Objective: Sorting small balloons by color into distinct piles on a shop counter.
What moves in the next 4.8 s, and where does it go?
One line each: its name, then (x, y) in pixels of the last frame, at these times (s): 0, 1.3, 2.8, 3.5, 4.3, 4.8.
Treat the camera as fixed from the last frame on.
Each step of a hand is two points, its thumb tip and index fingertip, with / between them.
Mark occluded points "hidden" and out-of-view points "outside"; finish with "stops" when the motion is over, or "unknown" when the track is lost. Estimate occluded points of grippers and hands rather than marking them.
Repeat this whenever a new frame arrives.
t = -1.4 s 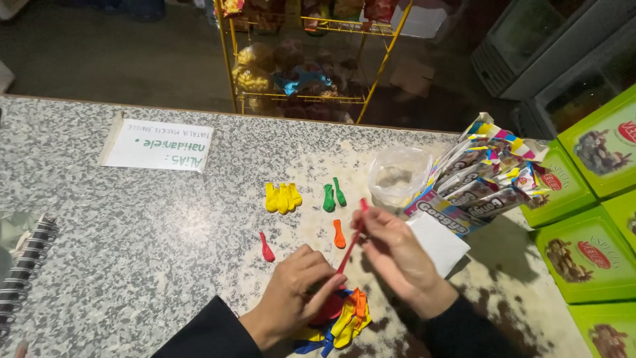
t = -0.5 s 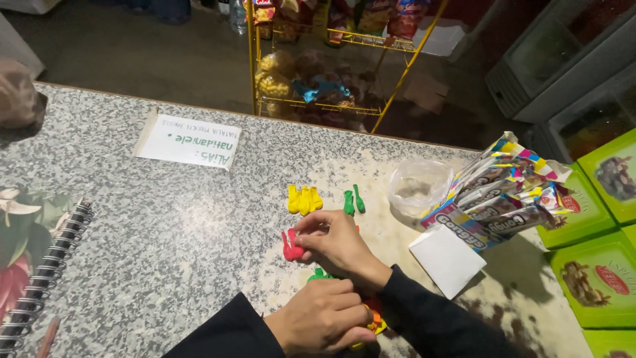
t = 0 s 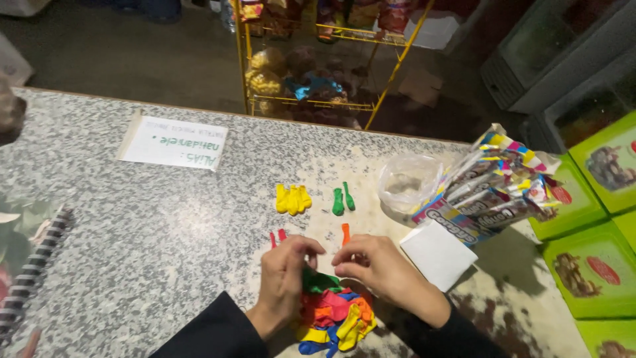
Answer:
green balloon: (310, 275) (326, 253) (332, 258) (325, 251) (330, 251) (344, 250)
left hand: (299, 245)/(324, 256) (341, 264)/(334, 272) (337, 268)/(340, 266) (326, 256)/(330, 264) (324, 257)/(327, 272) (342, 269)/(341, 271)
right hand: (334, 270)/(333, 268) (328, 256)/(334, 251) (334, 255)/(334, 258) (331, 256)/(326, 245) (327, 263)/(320, 247) (353, 233)/(350, 227)

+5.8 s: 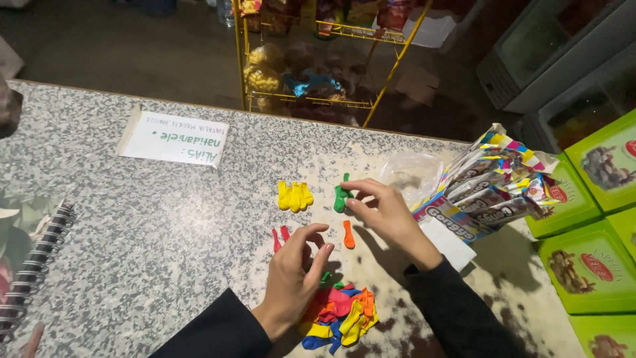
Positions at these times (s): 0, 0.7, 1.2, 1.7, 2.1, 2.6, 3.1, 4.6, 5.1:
green balloon: (325, 278) (325, 278) (322, 272) (330, 245) (331, 248) (346, 242) (336, 246) (347, 235) (343, 197)
left hand: (331, 248)/(327, 228) (310, 236)/(308, 222) (306, 233)/(310, 224) (330, 251)/(330, 250) (333, 255)/(333, 253) (332, 256)/(332, 266) (336, 255)/(336, 258) (332, 252)/(328, 229) (325, 243)/(329, 234)
right hand: (347, 200)/(338, 186) (350, 238)/(345, 236) (321, 270)/(327, 268) (335, 253)/(335, 253) (334, 250)/(329, 249) (356, 221)/(352, 229) (333, 252)/(325, 247) (347, 243)/(343, 243) (345, 195)/(340, 191)

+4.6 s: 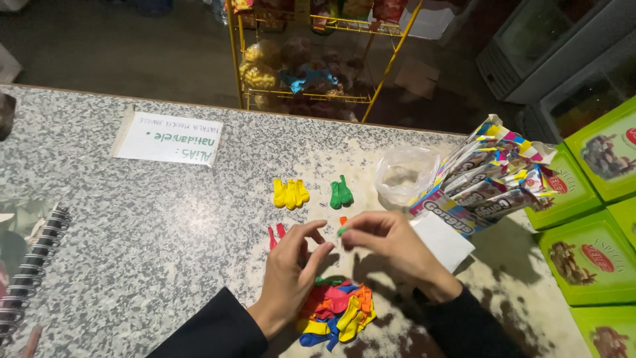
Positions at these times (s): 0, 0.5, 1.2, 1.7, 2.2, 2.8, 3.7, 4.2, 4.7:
green balloon: (343, 232) (340, 193) (351, 198) stops
green balloon: hidden hidden (333, 282) (328, 283) (337, 266) (338, 271) (333, 286) stops
left hand: (330, 249)/(325, 226) (322, 240)/(327, 231) (322, 239)/(326, 231) (309, 234)/(318, 227) (330, 250)/(341, 257) (336, 255)/(336, 257) (323, 243)/(328, 242) (328, 249)/(328, 258) (330, 254)/(329, 259)
right hand: (344, 239)/(340, 239) (343, 191)/(337, 187) (363, 197)/(359, 197) (330, 292)/(330, 284) (347, 262)/(347, 264) (336, 259)/(330, 252) (341, 255)/(343, 256) (332, 262)/(338, 249) (338, 241)/(334, 244)

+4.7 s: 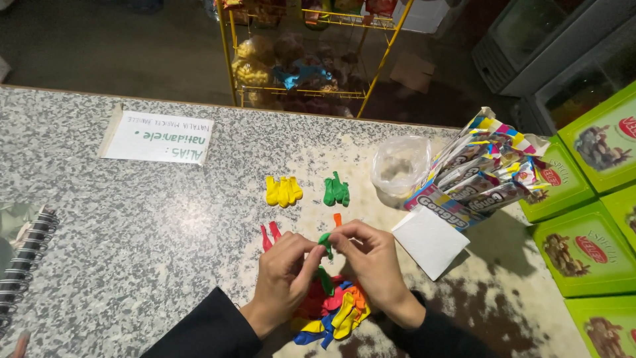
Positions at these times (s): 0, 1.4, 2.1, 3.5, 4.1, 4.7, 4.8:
green balloon: (326, 243) (362, 228) (335, 239) (352, 191) stops
green balloon: (326, 282) (326, 282) (326, 282) (326, 282) (327, 283) (325, 250) (324, 249)
left hand: (324, 250)/(323, 256) (339, 264)/(337, 268) (334, 254)/(334, 238) (296, 236)/(317, 240) (285, 234)/(307, 236) (339, 264)/(331, 257) (339, 263)/(333, 260)
right hand: (331, 237)/(327, 241) (398, 194)/(395, 191) (346, 232)/(341, 226) (357, 216)/(345, 203) (316, 275)/(328, 267) (327, 248)/(331, 252) (327, 248)/(329, 252)

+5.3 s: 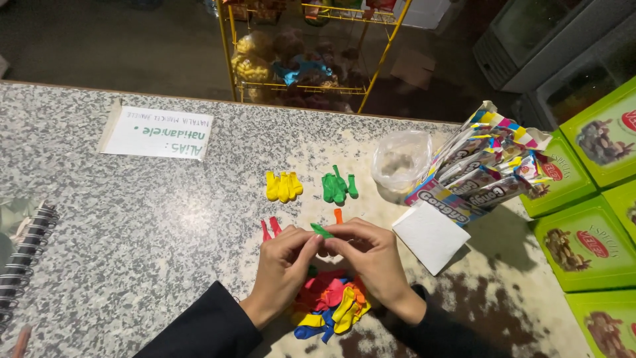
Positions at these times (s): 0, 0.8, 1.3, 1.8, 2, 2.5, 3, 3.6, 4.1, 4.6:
green balloon: (321, 232) (329, 235) (329, 236) (331, 235) (341, 239) (338, 242) (345, 189) (340, 195) stops
green balloon: (312, 271) (312, 271) (312, 271) (312, 271) (312, 271) (312, 271) (312, 271) (312, 271) (320, 249) (328, 228)
left hand: (322, 239)/(332, 247) (325, 244)/(323, 249) (331, 252)/(331, 247) (336, 254)/(336, 257) (338, 259)/(334, 263) (338, 257)/(334, 263) (316, 237)/(325, 261) (301, 228)/(316, 252) (294, 227)/(314, 245) (314, 234)/(321, 238)
right hand: (325, 243)/(320, 229) (340, 233)/(333, 228) (324, 249)/(319, 247) (328, 241)/(323, 244) (353, 220)/(350, 217) (347, 223)/(341, 228) (341, 188)/(344, 185) (346, 199)/(341, 192) (316, 271)/(321, 268) (334, 224)/(331, 227)

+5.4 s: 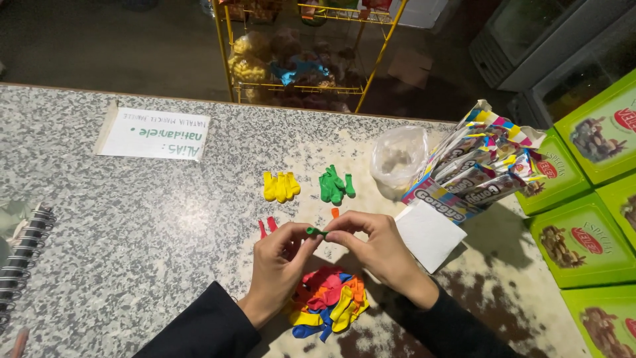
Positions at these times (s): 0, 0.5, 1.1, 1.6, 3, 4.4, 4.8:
green balloon: (316, 232) (311, 231) (318, 235) (321, 245) (326, 238) (328, 175) (327, 179)
left hand: (319, 239)/(319, 235) (322, 240)/(312, 257) (314, 241)/(306, 260) (326, 257)/(326, 258) (325, 254)/(315, 268) (340, 273)/(309, 291) (300, 237)/(312, 265)
right hand: (325, 237)/(322, 234) (321, 240)/(316, 235) (330, 226)/(328, 224) (322, 251)/(316, 243) (322, 242)/(325, 240) (327, 177)/(323, 167) (345, 217)/(340, 211)

